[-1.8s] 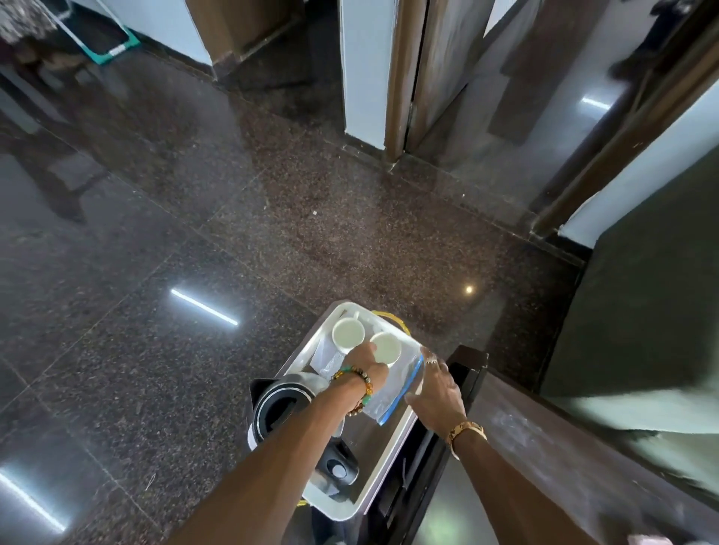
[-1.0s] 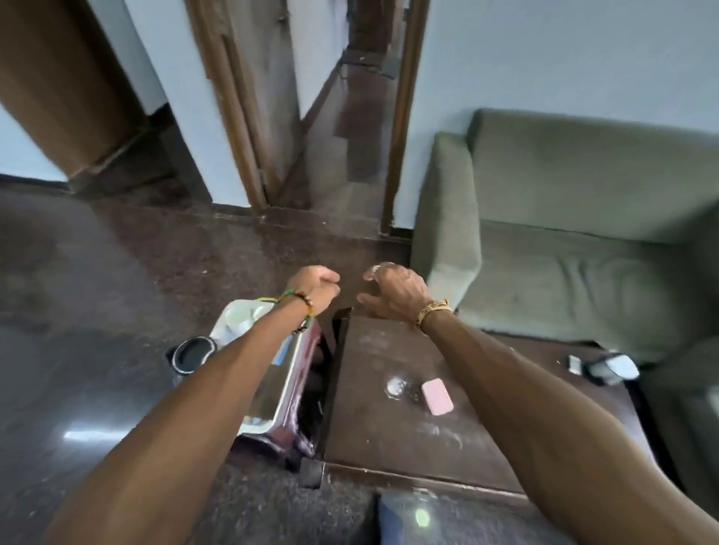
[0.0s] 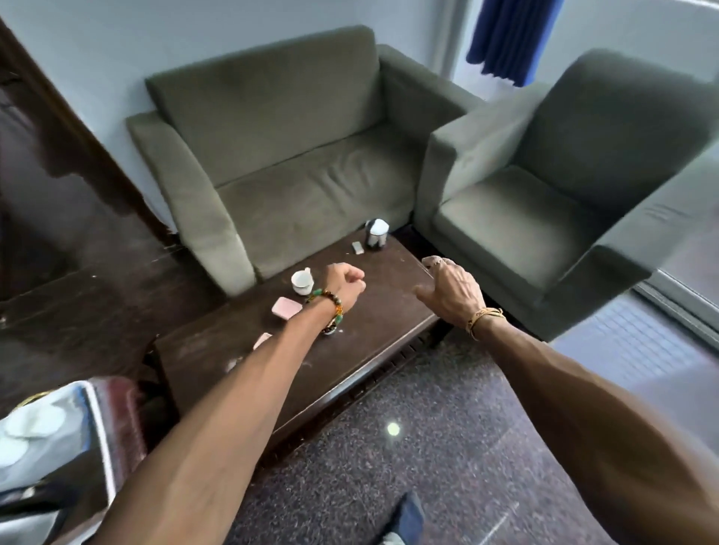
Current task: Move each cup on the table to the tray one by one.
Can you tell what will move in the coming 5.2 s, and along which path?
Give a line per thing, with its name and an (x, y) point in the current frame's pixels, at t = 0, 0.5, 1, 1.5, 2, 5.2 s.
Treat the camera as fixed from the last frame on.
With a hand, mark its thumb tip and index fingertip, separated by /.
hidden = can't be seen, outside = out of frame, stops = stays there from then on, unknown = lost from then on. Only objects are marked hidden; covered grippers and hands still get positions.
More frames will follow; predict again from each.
white cup: (324, 319) (324, 319) (324, 319) (324, 319) (324, 319) outside
left hand: (359, 287)/(359, 280) (460, 271)/(462, 266) (455, 236)/(457, 232) (379, 236)/(376, 234) (314, 285)/(310, 284) outside
right hand: (415, 291)/(424, 264) (500, 278)/(512, 254) (484, 239)/(492, 220) (411, 232)/(409, 219) (344, 258)/(341, 252) outside

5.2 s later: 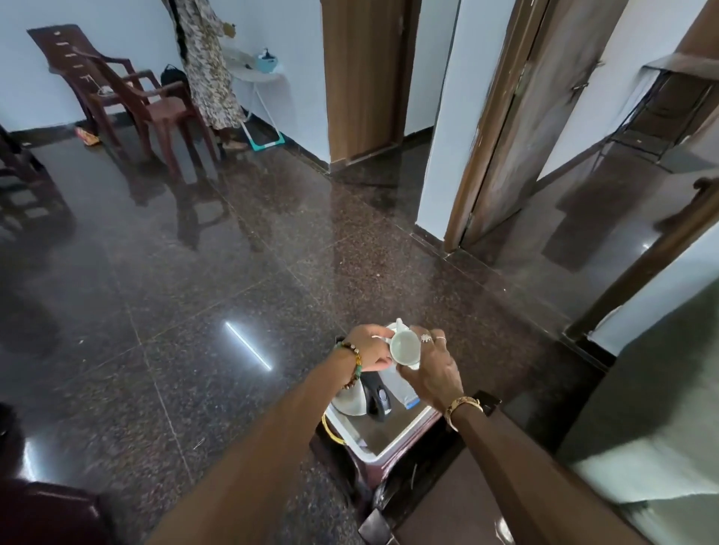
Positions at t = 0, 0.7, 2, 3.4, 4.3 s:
white cup: (404, 347) (389, 328) (377, 349) (383, 356) (383, 356)
left hand: (383, 352)/(389, 337) (372, 324)/(379, 321) (361, 343)/(368, 342) outside outside
right hand: (397, 367)/(413, 333) (385, 339)/(394, 319) (383, 364)/(381, 334) outside unknown

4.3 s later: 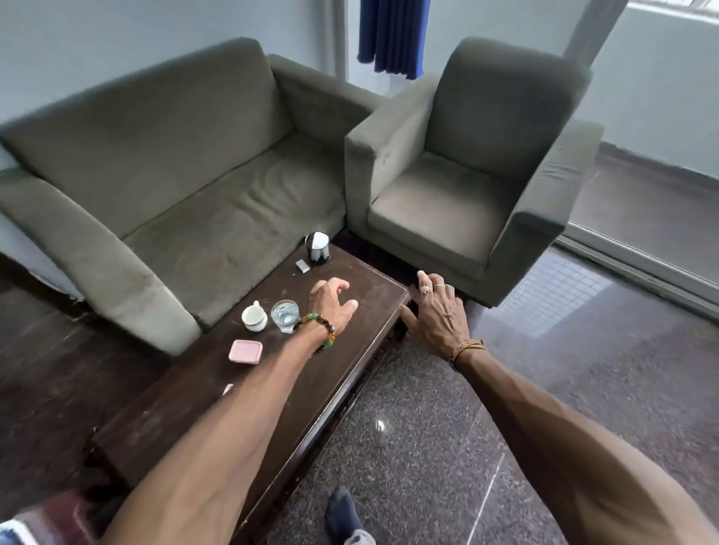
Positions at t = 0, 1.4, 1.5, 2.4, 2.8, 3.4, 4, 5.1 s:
white cup: (254, 318) (254, 318) (254, 318) (254, 318) (253, 316) (242, 307) (115, 335) outside
left hand: (356, 302)/(347, 287) (238, 300)/(229, 299) (231, 301)/(223, 299) (242, 323)/(232, 319) (255, 325)/(239, 319) (248, 313)/(231, 304) (144, 333)/(97, 342) outside
right hand: (400, 307)/(423, 273) (278, 284)/(273, 259) (270, 283)/(267, 258) (254, 290)/(244, 281) (266, 306)/(250, 301) (250, 298)/(239, 299) (140, 321)/(94, 308) outside

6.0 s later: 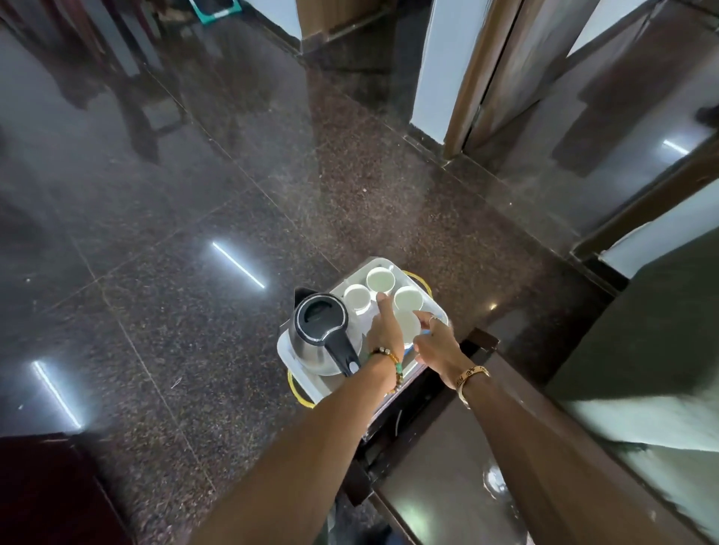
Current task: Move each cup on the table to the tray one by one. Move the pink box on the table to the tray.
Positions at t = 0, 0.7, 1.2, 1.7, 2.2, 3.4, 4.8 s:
white cup: (407, 326) (388, 319) (390, 321) (385, 324) stops
left hand: (382, 289)/(400, 305) (362, 274)/(379, 302) (365, 284)/(370, 307) (416, 298)/(401, 315) (505, 311)/(489, 261) unknown
right hand: (420, 344)/(407, 316) (402, 338)/(385, 315) (391, 337)/(384, 315) (421, 349)/(440, 320) (521, 368)/(593, 297) unknown

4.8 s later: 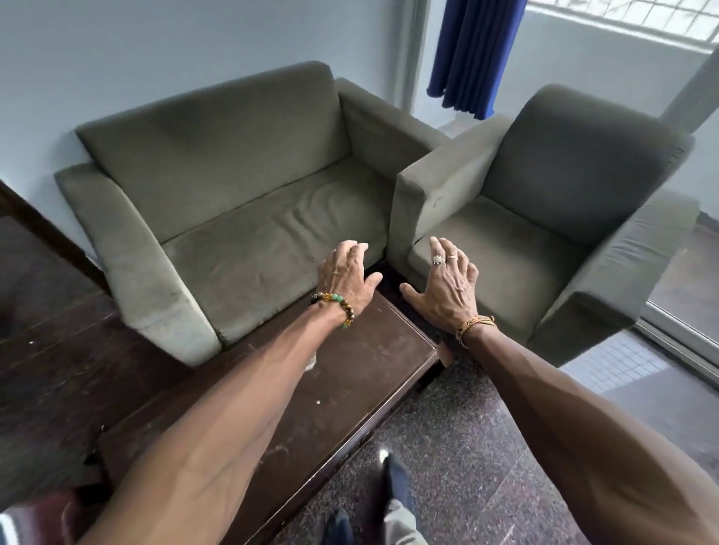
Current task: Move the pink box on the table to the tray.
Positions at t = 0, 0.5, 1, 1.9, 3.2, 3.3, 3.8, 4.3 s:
pink box: (246, 436) (246, 436) (246, 436) (234, 436) (75, 532) (57, 535) outside outside
left hand: (378, 271)/(363, 243) (313, 270)/(298, 252) (226, 360)/(209, 354) (230, 452)/(230, 453) outside/(56, 544) outside outside outside
right hand: (401, 285)/(436, 239) (336, 270)/(350, 232) (255, 347)/(255, 315) (248, 426)/(244, 431) (98, 518)/(83, 525) (79, 522)/(65, 530) outside outside

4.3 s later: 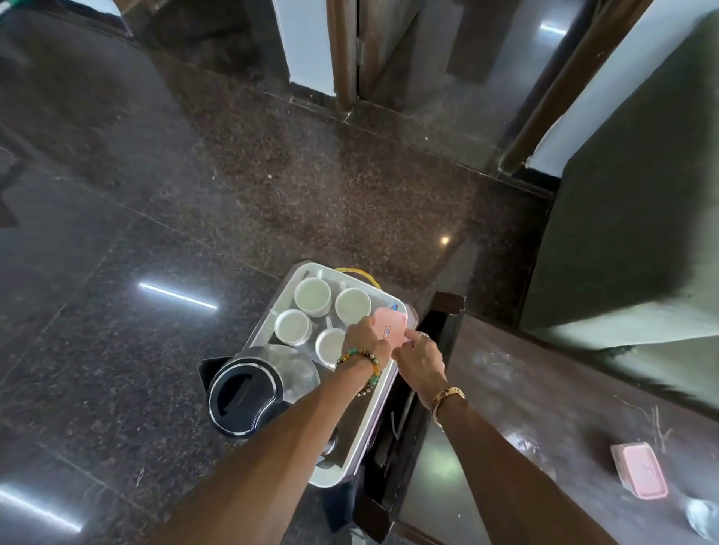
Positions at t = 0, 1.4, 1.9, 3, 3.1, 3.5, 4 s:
pink box: (640, 470) (640, 470) (640, 470) (630, 471) (628, 476) (647, 474) (458, 497)
left hand: (379, 341)/(373, 321) (589, 427)/(581, 408) (683, 513)/(674, 495) (628, 488)/(622, 473) (625, 487)/(617, 469) (646, 496)/(626, 460) (436, 537)/(431, 485)
right hand: (401, 352)/(391, 342) (616, 466)/(618, 441) outside (668, 498)/(651, 494) (666, 506)/(648, 495) (705, 520)/(686, 500) outside/(472, 530)

